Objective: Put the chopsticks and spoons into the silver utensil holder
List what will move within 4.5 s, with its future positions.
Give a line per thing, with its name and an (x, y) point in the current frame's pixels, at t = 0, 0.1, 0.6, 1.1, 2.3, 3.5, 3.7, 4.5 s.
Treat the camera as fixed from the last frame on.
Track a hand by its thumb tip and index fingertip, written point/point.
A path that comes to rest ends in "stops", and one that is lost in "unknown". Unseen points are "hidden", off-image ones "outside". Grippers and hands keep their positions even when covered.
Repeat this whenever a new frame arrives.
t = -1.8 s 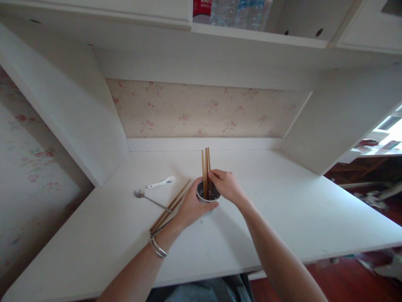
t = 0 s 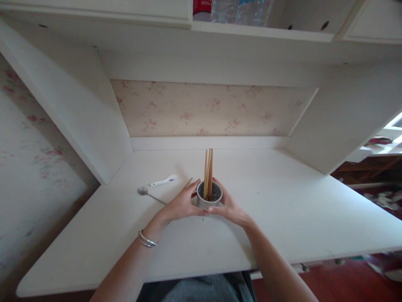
wooden chopstick: (171, 202) (171, 202) (171, 202) (176, 188) (176, 179) (211, 161) (211, 167) (212, 170)
left hand: (207, 215)/(205, 180) (199, 209)/(199, 180) (181, 194)/(179, 197) (177, 183)/(178, 188) (178, 178)/(180, 175) (207, 166)/(206, 166) (208, 173)/(207, 173) (214, 173)/(212, 179)

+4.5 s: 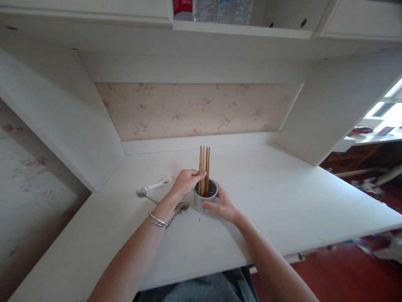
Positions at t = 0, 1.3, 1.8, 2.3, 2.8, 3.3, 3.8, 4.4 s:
wooden chopstick: (168, 211) (168, 211) (170, 208) (176, 183) (220, 149) (211, 172) (210, 173) hidden
right hand: (202, 204)/(205, 180) (170, 202)/(171, 199) (175, 200)/(174, 198) (175, 182)/(175, 180) (219, 148)/(224, 138) (213, 170)/(210, 173) (214, 174)/(209, 174) (230, 184)/(226, 174)

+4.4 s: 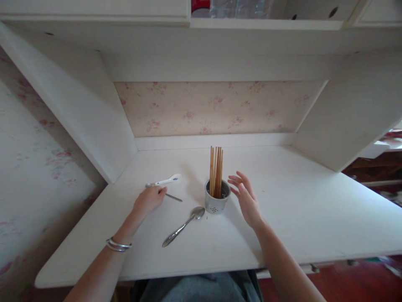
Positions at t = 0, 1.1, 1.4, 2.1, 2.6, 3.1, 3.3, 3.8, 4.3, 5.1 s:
silver perforated utensil holder: (217, 198) (217, 198) (217, 198) (217, 198) (216, 197) (210, 193) (207, 193) (206, 192) (208, 194) (210, 195)
thin-handled round metal spoon: (163, 193) (199, 162) (206, 171) (210, 179) (199, 172) stops
large metal spoon: (185, 224) (185, 224) (185, 224) (185, 224) (185, 224) (184, 223) (184, 225) (211, 226) (233, 166) (219, 180)
left hand: (168, 187)/(164, 197) (199, 155)/(198, 160) (205, 166)/(204, 172) (212, 181)/(208, 180) (219, 202)/(217, 175) (213, 198)/(210, 174) (210, 195)/(207, 174) (208, 193)/(205, 173) (211, 197)/(207, 174) (214, 200)/(209, 176)
right hand: (240, 185)/(237, 174) (242, 183)/(241, 177) (242, 184)/(241, 178) (241, 189)/(238, 186) (190, 233)/(187, 225) (188, 226)/(187, 220) (188, 225)/(188, 220) (219, 221)/(211, 221) (236, 163)/(243, 158) (217, 180)/(222, 176)

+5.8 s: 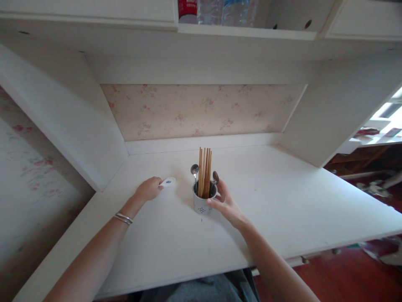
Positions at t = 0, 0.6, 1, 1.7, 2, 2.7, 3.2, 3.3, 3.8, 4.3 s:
silver perforated utensil holder: (204, 198) (204, 199) (209, 198) (256, 165) (261, 169) stops
white ceramic spoon: (163, 183) (192, 168) (204, 188) (258, 160) stops
left hand: (163, 186)/(163, 187) (195, 170)/(197, 171) (205, 183)/(203, 186) (204, 201)/(204, 192) (207, 205)/(209, 199) (205, 203)/(207, 200) (191, 199)/(198, 193) stops
right hand: (208, 201)/(214, 177) (202, 209)/(206, 183) (202, 208)/(206, 185) (251, 167)/(262, 159) (257, 170)/(266, 161) (261, 181)/(264, 175) (190, 192)/(187, 197) (191, 194)/(188, 199) (192, 196)/(190, 202) (192, 195)/(190, 203)

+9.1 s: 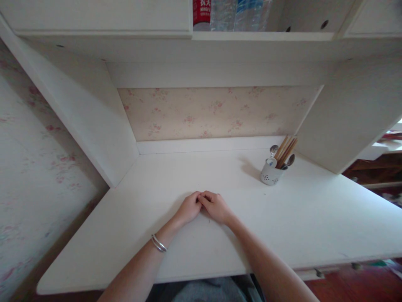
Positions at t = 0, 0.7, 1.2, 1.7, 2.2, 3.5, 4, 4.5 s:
silver perforated utensil holder: (271, 174) (271, 174) (258, 177) (200, 207) (204, 208) (207, 203) (206, 206) (195, 177)
white ceramic spoon: (271, 163) (271, 163) (271, 163) (224, 176) (179, 188) hidden hidden hidden
bunch of chopsticks and spoons: (283, 154) (283, 154) (283, 154) (187, 181) (174, 184) hidden (156, 165) (156, 165)
left hand: (200, 201)/(207, 198) (207, 201)/(208, 197) (209, 196)/(203, 183) (185, 176)/(193, 176) (176, 175)/(179, 177) unknown
right hand: (200, 196)/(198, 203) (272, 173)/(302, 173) (251, 176)/(262, 170) (200, 202)/(196, 198) (210, 190)/(189, 207) (212, 192)/(198, 202) (210, 195)/(198, 203) (192, 178)/(197, 170)

